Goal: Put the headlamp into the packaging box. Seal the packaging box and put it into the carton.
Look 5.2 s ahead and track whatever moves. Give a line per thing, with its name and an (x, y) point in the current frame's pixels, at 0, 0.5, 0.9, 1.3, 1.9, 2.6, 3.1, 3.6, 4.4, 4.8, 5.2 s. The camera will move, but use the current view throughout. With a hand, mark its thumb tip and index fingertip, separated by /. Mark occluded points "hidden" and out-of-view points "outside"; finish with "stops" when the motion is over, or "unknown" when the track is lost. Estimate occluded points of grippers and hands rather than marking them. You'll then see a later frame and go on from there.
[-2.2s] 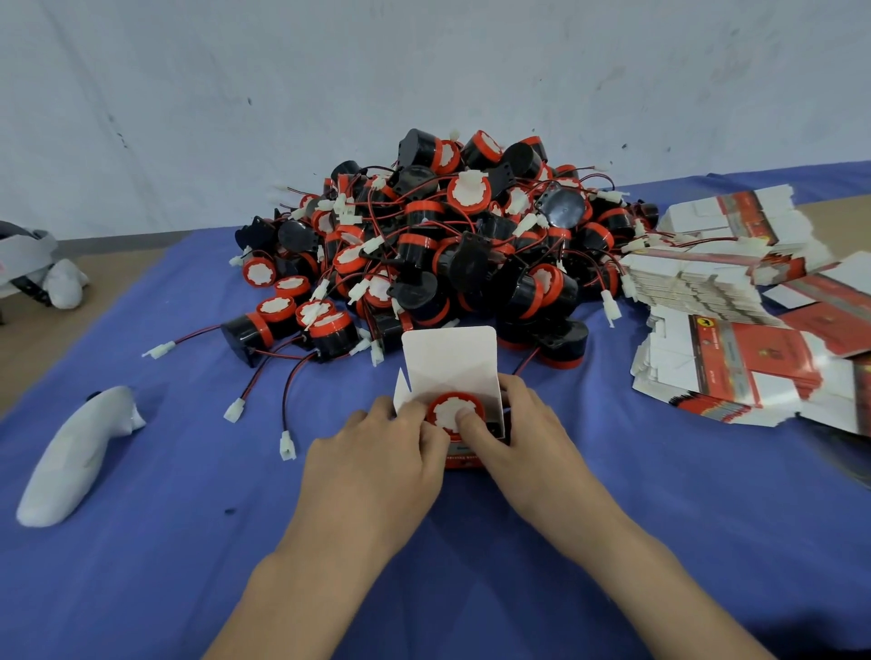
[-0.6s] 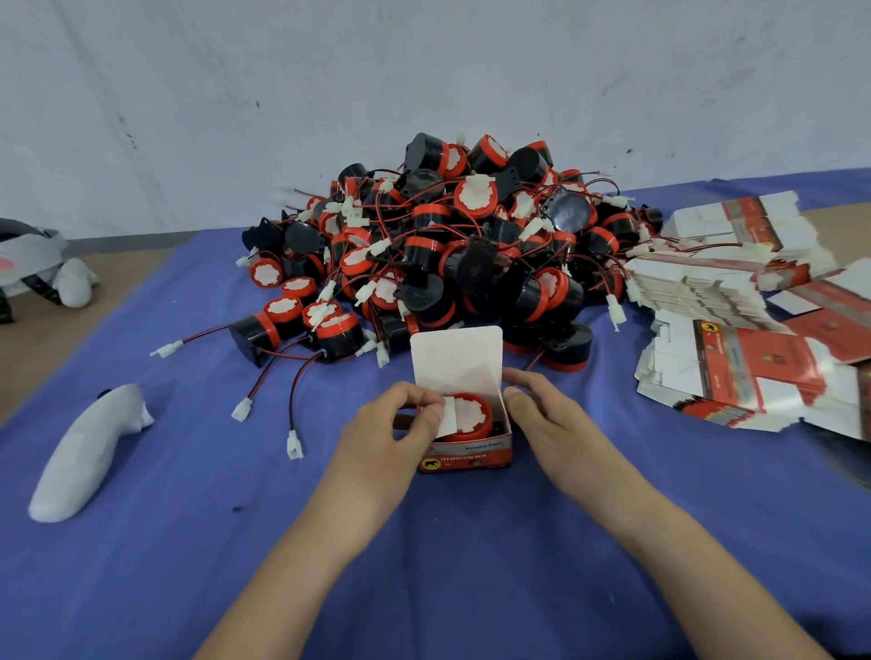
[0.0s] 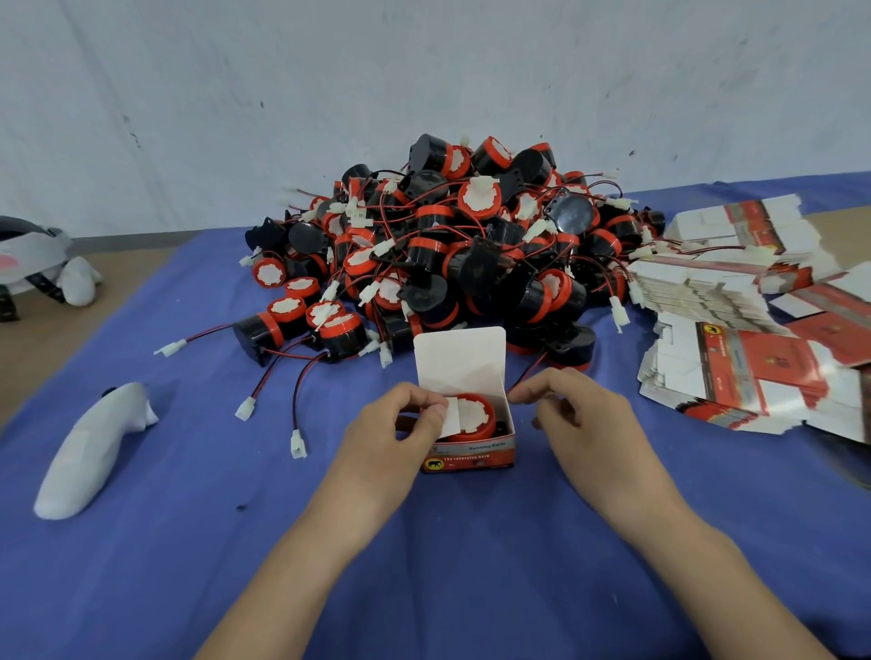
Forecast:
left hand: (438, 399)/(449, 407) (439, 399)/(450, 407) (440, 400)/(450, 408) (442, 398)/(451, 409) (436, 404)/(442, 386) (423, 414)/(454, 408) (458, 424)/(463, 412) (467, 454)/(475, 419) (454, 435)/(474, 392) (450, 433)/(476, 393) (448, 434)/(466, 427)
right hand: (548, 406)/(510, 412) (537, 410)/(508, 417) (537, 405)/(501, 411) (517, 416)/(487, 429) (497, 408)/(491, 363) (506, 413)/(478, 407) (482, 426)/(476, 425) (471, 456)/(476, 430) (488, 429)/(469, 403) (485, 427)/(471, 412) (501, 411)/(467, 410)

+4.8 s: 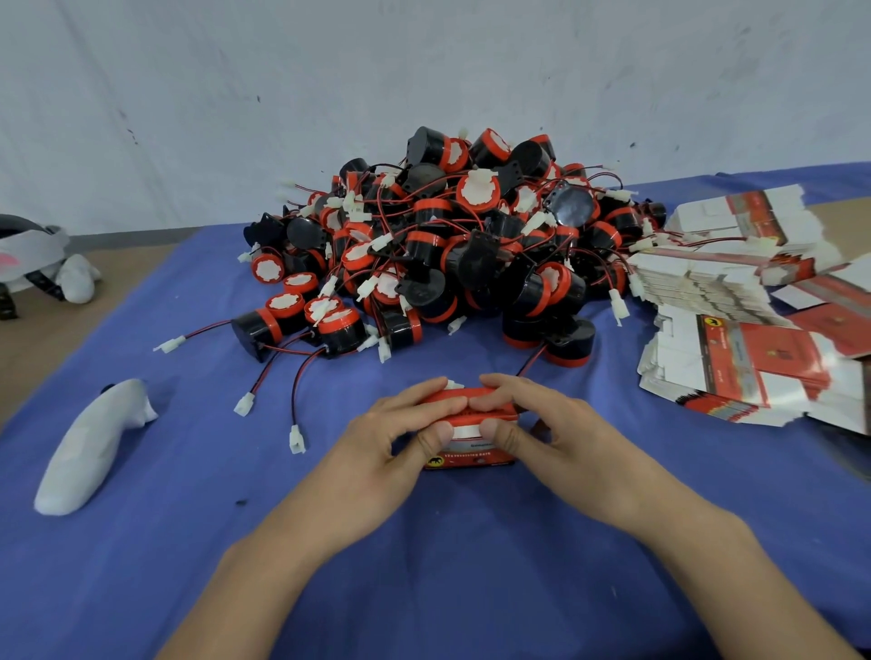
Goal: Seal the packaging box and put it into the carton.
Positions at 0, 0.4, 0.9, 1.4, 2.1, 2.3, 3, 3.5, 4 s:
red and white packaging box: (468, 427) (468, 427) (468, 427) (465, 425) (465, 427) (465, 426) (489, 398) (480, 379) (474, 381)
left hand: (448, 427)/(474, 387) (447, 428)/(464, 421) (448, 432)/(464, 418) (443, 433)/(463, 423) (456, 448)/(463, 436) (459, 443)/(466, 430) (478, 378)/(460, 331) (463, 348)/(468, 346) (447, 361)/(466, 355)
right hand: (483, 421)/(469, 406) (500, 405)/(466, 404) (500, 422)/(461, 407) (501, 430)/(474, 404) (499, 450)/(470, 425) (489, 453)/(466, 426) (491, 378)/(491, 359) (487, 367)/(507, 322) (490, 374)/(480, 344)

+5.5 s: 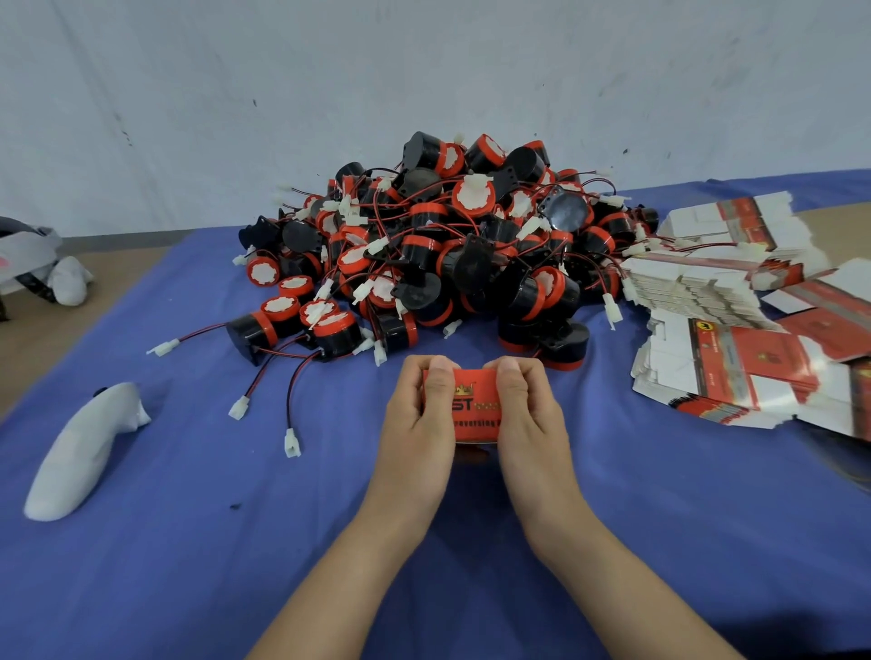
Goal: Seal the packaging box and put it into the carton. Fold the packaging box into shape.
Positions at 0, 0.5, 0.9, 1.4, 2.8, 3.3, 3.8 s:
red and white packaging box: (474, 404) (473, 406) (477, 404) (509, 403) hidden hidden hidden
left hand: (444, 358)/(466, 375) (464, 367)/(471, 375) (468, 366)/(477, 375) (469, 350)/(499, 360) unknown
right hand: (501, 360)/(478, 378) (477, 367)/(474, 377) (482, 369)/(477, 375) (543, 362)/(518, 369) unknown

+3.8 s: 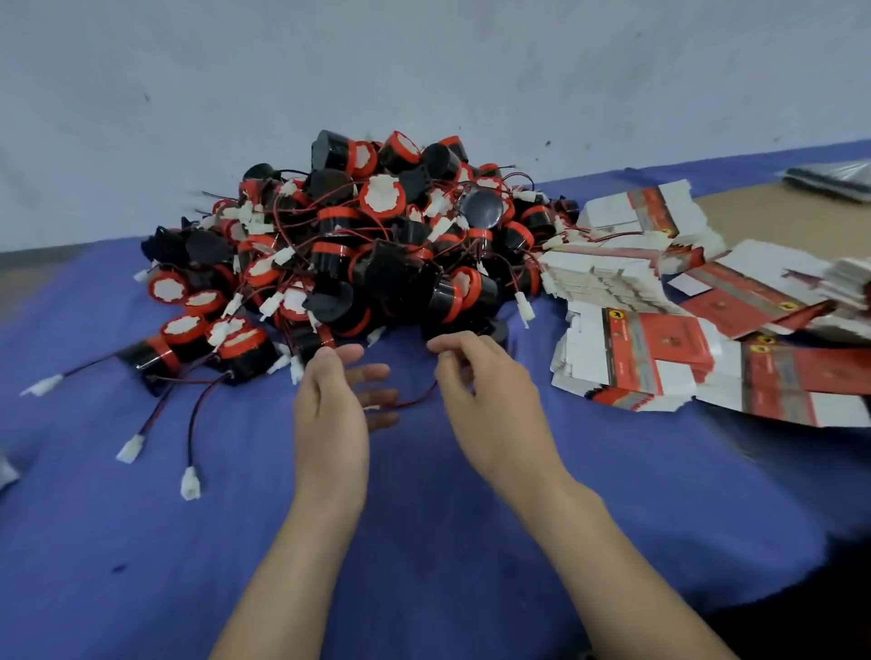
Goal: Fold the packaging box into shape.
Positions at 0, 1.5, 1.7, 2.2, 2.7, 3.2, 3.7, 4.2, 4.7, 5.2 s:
red and white packaging box: (637, 354) (525, 331) (452, 367) (437, 340) (412, 360) (411, 357) (436, 317) (348, 338) (347, 351) (395, 411)
left hand: (322, 349)/(360, 345) (319, 362)/(358, 355) (320, 355)/(375, 349) (385, 370)/(409, 342) (408, 412)/(370, 348) (392, 381)/(356, 308) (442, 402)/(376, 321) (418, 390)/(269, 304) (394, 384)/(257, 301) (362, 393)/(377, 334)
right hand: (449, 351)/(427, 342) (615, 279)/(574, 282) (516, 323)/(492, 324) (435, 319)/(464, 289) (438, 351)/(418, 309) (433, 346)/(398, 309) (434, 339)/(507, 276) (378, 398)/(389, 313) (428, 364)/(432, 296) (399, 373)/(379, 319)

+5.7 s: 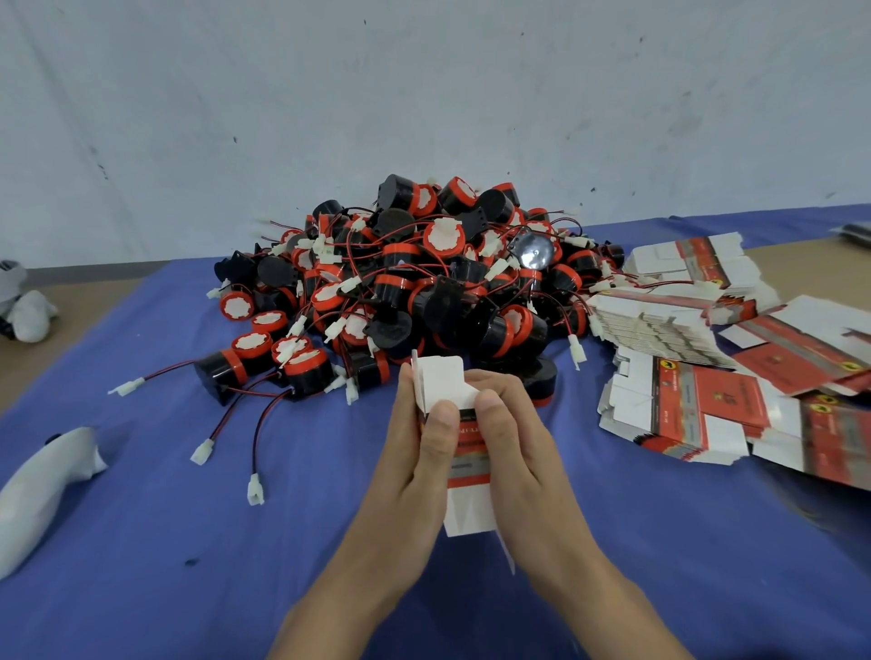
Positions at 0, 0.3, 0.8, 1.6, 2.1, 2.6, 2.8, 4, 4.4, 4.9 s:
red and white packaging box: (459, 438) (469, 440) (461, 451) (483, 433) (477, 437) (462, 441) (453, 447) (439, 438) (409, 412) (431, 435)
left hand: (447, 415)/(445, 364) (459, 416)/(459, 370) (449, 428)/(455, 376) (418, 373)/(465, 365) (435, 393)/(479, 394) (460, 424)/(454, 398) (459, 426)/(448, 401) (411, 394)/(452, 394) (457, 421)/(467, 443) (433, 474)/(454, 448)
right hand: (478, 396)/(443, 386) (486, 391)/(453, 402) (480, 416)/(460, 369) (490, 421)/(466, 390) (471, 432)/(457, 396) (439, 449)/(450, 365) (427, 460)/(442, 369) (462, 434)/(462, 351) (452, 429)/(445, 392) (460, 469)/(465, 419)

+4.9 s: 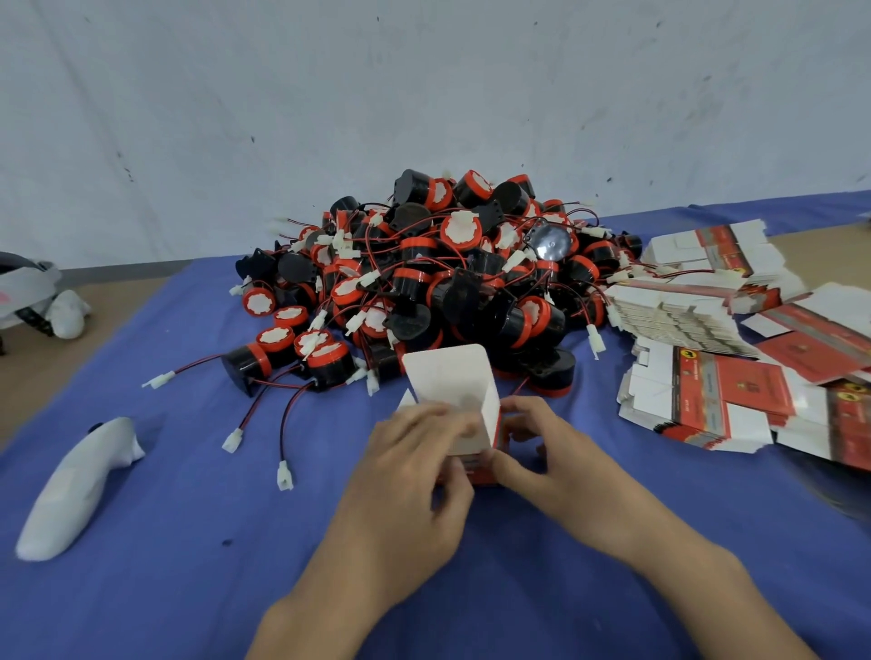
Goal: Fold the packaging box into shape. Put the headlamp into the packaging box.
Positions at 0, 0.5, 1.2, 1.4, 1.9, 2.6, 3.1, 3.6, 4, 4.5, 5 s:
red and white packaging box: (456, 419) (486, 432) (503, 451) (503, 451) (503, 451) (503, 451) (503, 451) (479, 441) (461, 415) stops
red and black headlamp: (331, 363) (331, 363) (449, 400) (492, 409) (485, 417) (494, 389) (440, 379) (469, 408) (460, 432) stops
left hand: (456, 459)/(475, 434) (295, 427)/(276, 406) (370, 401)/(403, 394) (472, 434)/(492, 410) (455, 386)/(472, 384) (467, 410)/(475, 366) (420, 386)/(421, 362) (463, 425)/(441, 380) (464, 432)/(451, 425) (446, 431)/(446, 431) (443, 443)/(433, 431)
right hand: (482, 455)/(485, 407) (507, 450)/(501, 388) (466, 431)/(489, 328) (477, 434)/(476, 347) (516, 407)/(505, 394) (542, 378)/(474, 374) (573, 376)/(577, 317) (467, 477)/(491, 393) (450, 477)/(475, 402) (463, 462)/(449, 414) (454, 460)/(452, 425)

